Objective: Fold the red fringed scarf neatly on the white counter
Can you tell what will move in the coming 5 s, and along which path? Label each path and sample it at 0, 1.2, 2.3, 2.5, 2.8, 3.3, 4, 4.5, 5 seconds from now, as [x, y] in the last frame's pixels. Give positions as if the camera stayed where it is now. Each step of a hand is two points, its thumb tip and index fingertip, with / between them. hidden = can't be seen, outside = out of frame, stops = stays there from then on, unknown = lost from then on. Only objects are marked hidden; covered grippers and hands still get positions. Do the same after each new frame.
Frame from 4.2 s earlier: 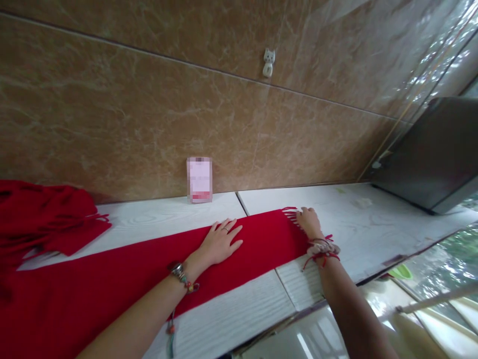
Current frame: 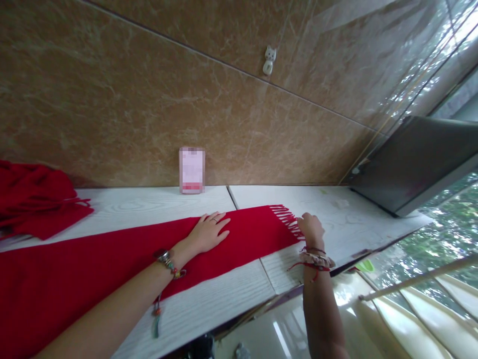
red fringed scarf: hidden [137, 257] [92, 274] [94, 277] [111, 275] [111, 272] [97, 284] [86, 270] [98, 251]

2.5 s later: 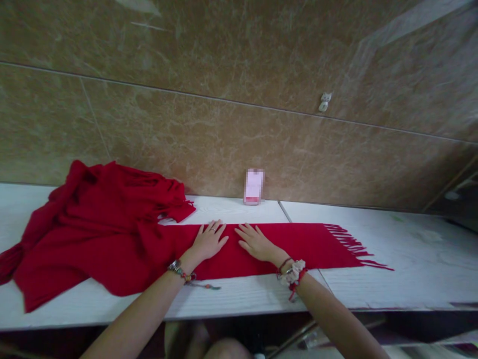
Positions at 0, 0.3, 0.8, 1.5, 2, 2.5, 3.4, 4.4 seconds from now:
red fringed scarf: [202, 251] [206, 254] [208, 251] [205, 255] [203, 244] [211, 233] [207, 233] [206, 239]
left hand: [227, 238]/[225, 226] [226, 238]/[225, 226] [225, 237]/[224, 226] [227, 241]/[229, 230] [242, 280]/[245, 263] [229, 256]/[239, 256] [228, 255]/[230, 260] [235, 269]/[243, 271]
right hand: [243, 241]/[238, 229] [280, 233]/[273, 225] [317, 226]/[313, 218] [244, 249]/[239, 232] [247, 251]/[241, 235] [255, 255]/[247, 244] [251, 267]/[254, 260] [259, 267]/[254, 272]

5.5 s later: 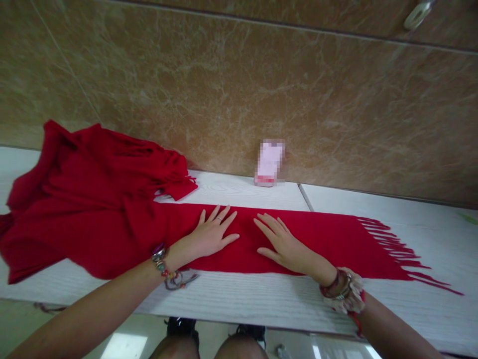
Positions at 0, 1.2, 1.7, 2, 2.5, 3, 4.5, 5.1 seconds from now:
red fringed scarf: [200, 241] [210, 239] [208, 235] [212, 240] [221, 236] [224, 230] [225, 254] [204, 248]
left hand: [237, 235]/[236, 214] [234, 233]/[232, 211] [234, 234]/[231, 211] [252, 230]/[251, 210] [296, 226]/[299, 216] [304, 217]/[302, 219] [328, 176]/[321, 178] [348, 144]/[326, 145]
right hand: [257, 250]/[251, 222] [335, 228]/[332, 211] [372, 253]/[359, 238] [347, 253]/[340, 231] [337, 261]/[327, 243] [331, 265]/[312, 255] [385, 276]/[351, 254] [340, 207]/[337, 190]

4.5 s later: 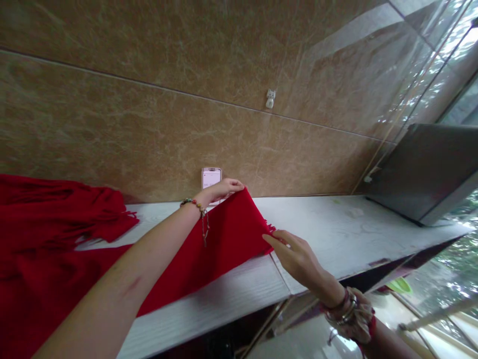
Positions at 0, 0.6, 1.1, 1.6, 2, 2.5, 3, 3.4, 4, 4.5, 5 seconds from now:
red fringed scarf: [172, 274] [147, 273] [140, 280] [133, 279] [80, 304] [163, 246] [170, 255] [168, 249] [149, 246] [147, 264] [147, 264]
left hand: [246, 190]/[245, 193] [242, 171]/[235, 172] [237, 167]/[229, 170] [212, 163]/[207, 162] [147, 133]/[144, 130] [251, 193]/[251, 193] [263, 201]/[265, 201] [264, 221]/[262, 209] [227, 237]/[242, 235] [232, 258]/[241, 259] [228, 257]/[240, 258]
right hand: [276, 244]/[261, 238] [248, 209]/[247, 199] [244, 200]/[243, 199] [240, 213]/[236, 215] [166, 189]/[161, 188] [262, 228]/[263, 228] [280, 234]/[280, 234] [281, 238]/[280, 237] [283, 235]/[283, 234] [286, 243]/[283, 233] [286, 246]/[281, 238]

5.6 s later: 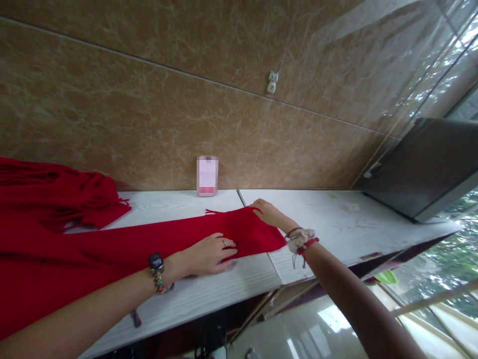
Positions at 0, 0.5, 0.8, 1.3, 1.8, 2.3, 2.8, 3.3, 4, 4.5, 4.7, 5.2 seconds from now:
left hand: [232, 263]/[239, 256] [234, 261]/[239, 257] [234, 264]/[239, 258] [231, 269]/[236, 254] [234, 240]/[235, 225] stops
right hand: [254, 211]/[247, 209] [237, 208]/[234, 210] [237, 209]/[235, 212] [243, 217]/[238, 207] [252, 214]/[250, 205] [260, 207]/[258, 204] [258, 209]/[261, 199] [264, 220]/[266, 200] [252, 210]/[250, 198] [257, 211]/[256, 202] [253, 225]/[248, 216] [258, 229]/[252, 219]

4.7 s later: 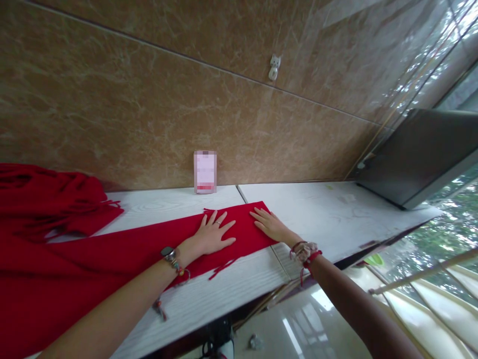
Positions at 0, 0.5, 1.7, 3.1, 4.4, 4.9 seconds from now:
red fringed scarf: [143, 251] [143, 255] [134, 257] [162, 236] [176, 243] [175, 243]
right hand: [256, 222]/[249, 213] [261, 226]/[254, 216] [262, 219]/[257, 215] [257, 216]/[253, 206] [212, 242]/[198, 222] [214, 238]/[202, 236]

